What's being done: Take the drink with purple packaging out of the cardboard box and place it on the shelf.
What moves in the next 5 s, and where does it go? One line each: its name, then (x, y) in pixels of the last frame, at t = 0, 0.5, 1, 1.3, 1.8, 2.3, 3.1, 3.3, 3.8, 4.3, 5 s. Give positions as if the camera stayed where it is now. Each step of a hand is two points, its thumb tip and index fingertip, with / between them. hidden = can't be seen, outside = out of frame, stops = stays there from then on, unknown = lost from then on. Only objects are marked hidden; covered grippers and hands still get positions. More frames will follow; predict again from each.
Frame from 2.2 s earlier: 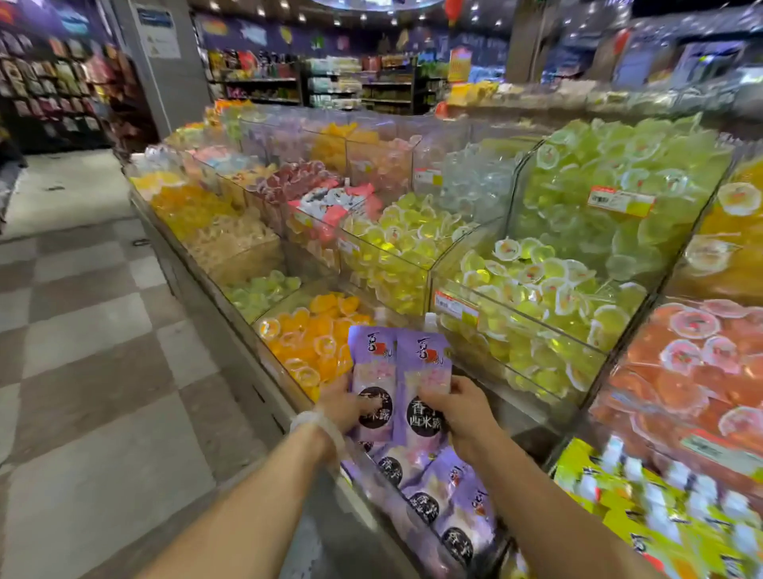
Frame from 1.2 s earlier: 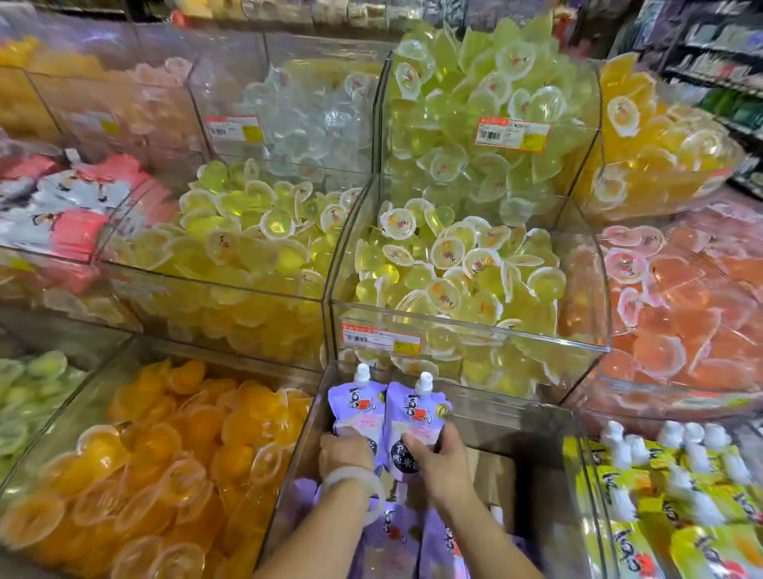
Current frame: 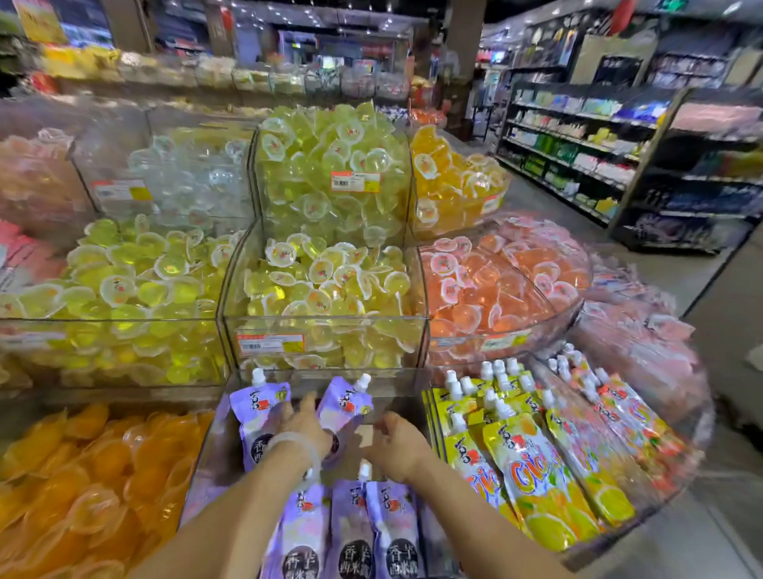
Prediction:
purple drink pouch: (260, 420) (265, 421) (268, 417) (259, 419) (247, 407) (248, 411) (330, 492) hidden hidden hidden hidden
purple drink pouch: (342, 412) (351, 441) (314, 420) (297, 417) (302, 416) (306, 423) (368, 475) hidden hidden hidden hidden
left hand: (331, 427)/(308, 387) (286, 453)/(249, 455) (279, 437)/(250, 448) (271, 441)/(245, 452) (286, 423)/(283, 379) (287, 431)/(283, 387) (691, 508)/(662, 432) outside outside outside outside
right hand: (362, 440)/(369, 427) (358, 430)/(364, 449) (332, 417)/(347, 402) (309, 406)/(323, 403) (308, 412)/(332, 426) (306, 422)/(333, 417) (714, 514)/(713, 461) outside outside outside outside

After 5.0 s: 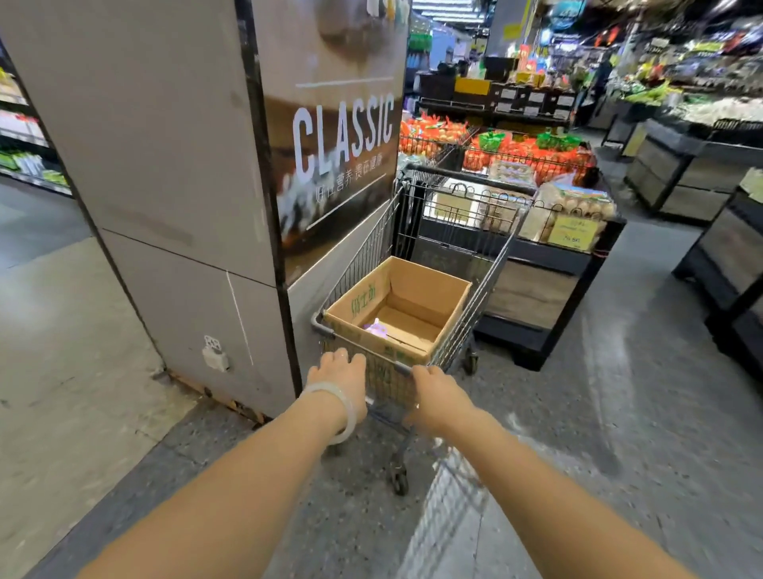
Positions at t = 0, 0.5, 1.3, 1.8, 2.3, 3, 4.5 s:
purple drink pouch: hidden (372, 296) (365, 330) (367, 338) (374, 332) (377, 261) hidden
purple drink pouch: hidden (401, 319) (404, 370) (400, 379) (395, 344) (405, 265) hidden
left hand: (363, 399)/(358, 360) (366, 303)/(365, 289) (372, 335)/(357, 330) (371, 346)/(355, 340) (376, 335)/(367, 335) (382, 265)/(378, 264) unknown
right hand: (407, 415)/(413, 378) (404, 309)/(411, 296) (398, 362)/(409, 370) (389, 370)/(403, 379) (390, 342)/(398, 340) (402, 269)/(407, 263) unknown

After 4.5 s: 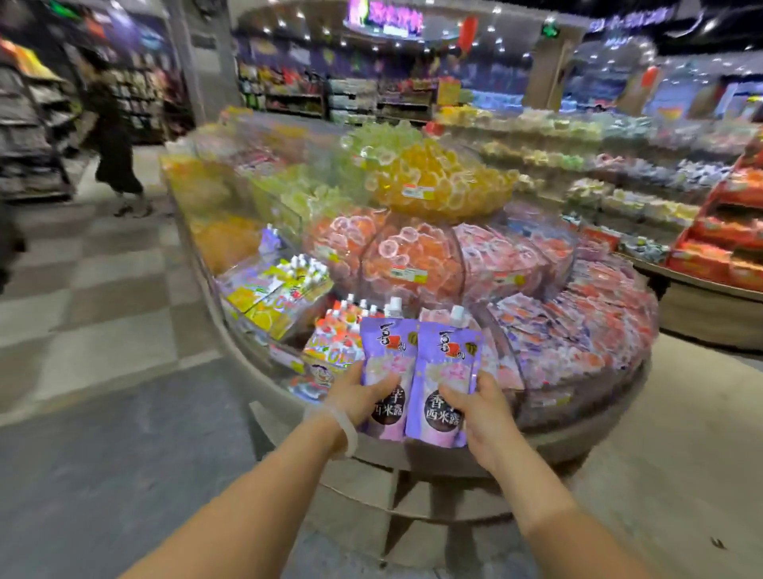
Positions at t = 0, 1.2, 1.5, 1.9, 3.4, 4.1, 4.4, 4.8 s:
purple drink pouch: (387, 375) (156, 245) (194, 230) (247, 240) (261, 244) (261, 251) (264, 253) (269, 252)
purple drink pouch: (444, 382) (188, 242) (223, 230) (263, 244) (274, 258) stops
left hand: (400, 380)/(395, 372) (161, 244)/(162, 243) (200, 236)/(200, 233) (250, 247)/(255, 245) (264, 261)/(264, 257) (265, 257)/(272, 246) (263, 255)/(267, 252) (257, 269)/(275, 258)
right hand: (437, 391)/(444, 371) (187, 248)/(192, 241) (223, 234)/(233, 228) (268, 246)/(276, 248) (260, 272)/(275, 272) (265, 265)/(261, 261) (274, 266)/(268, 266) (275, 263)/(273, 266)

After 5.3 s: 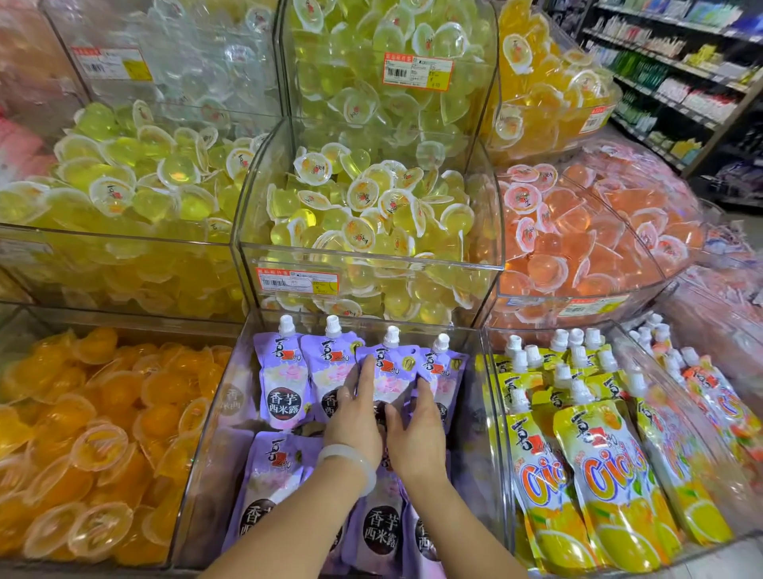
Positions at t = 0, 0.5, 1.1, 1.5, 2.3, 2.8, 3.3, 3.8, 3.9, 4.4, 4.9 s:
purple drink pouch: (389, 381) (391, 391) (438, 419) hidden hidden hidden hidden hidden hidden hidden hidden
left hand: (358, 415)/(364, 351) (368, 429)/(370, 374) (630, 441)/(630, 367) outside outside outside outside outside outside outside outside
right hand: (389, 405)/(415, 375) (409, 437)/(410, 411) (637, 433)/(650, 378) outside outside outside outside outside outside outside outside

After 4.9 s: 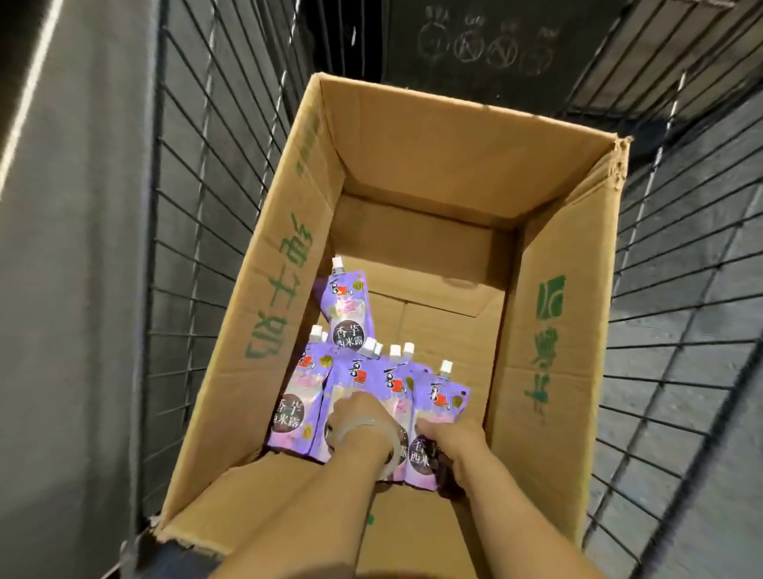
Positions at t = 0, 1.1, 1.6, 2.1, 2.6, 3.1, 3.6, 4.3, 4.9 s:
purple drink pouch: (353, 394) (327, 340) outside hidden hidden hidden hidden hidden hidden
purple drink pouch: (434, 427) (446, 362) hidden hidden hidden hidden hidden hidden hidden
left hand: (397, 434)/(360, 407) (353, 387)/(341, 325) outside unknown
right hand: (417, 430)/(426, 421) (418, 361)/(425, 330) outside unknown

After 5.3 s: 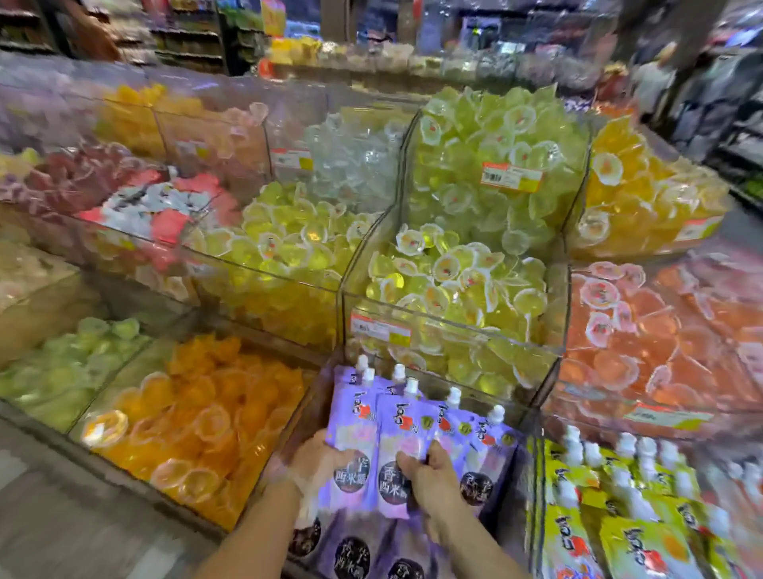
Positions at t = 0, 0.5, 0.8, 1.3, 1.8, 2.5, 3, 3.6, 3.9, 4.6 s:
purple drink pouch: (354, 444) (350, 429) (348, 427) (344, 425) (352, 449) hidden hidden hidden hidden hidden
left hand: (363, 460)/(355, 444) (340, 433)/(335, 436) (351, 451)/(328, 432) (371, 489)/(368, 443) (511, 496)/(510, 445) outside unknown
right hand: (398, 459)/(411, 458) (406, 460)/(413, 458) (401, 457)/(411, 474) (399, 451)/(415, 464) (547, 508)/(558, 471) unknown

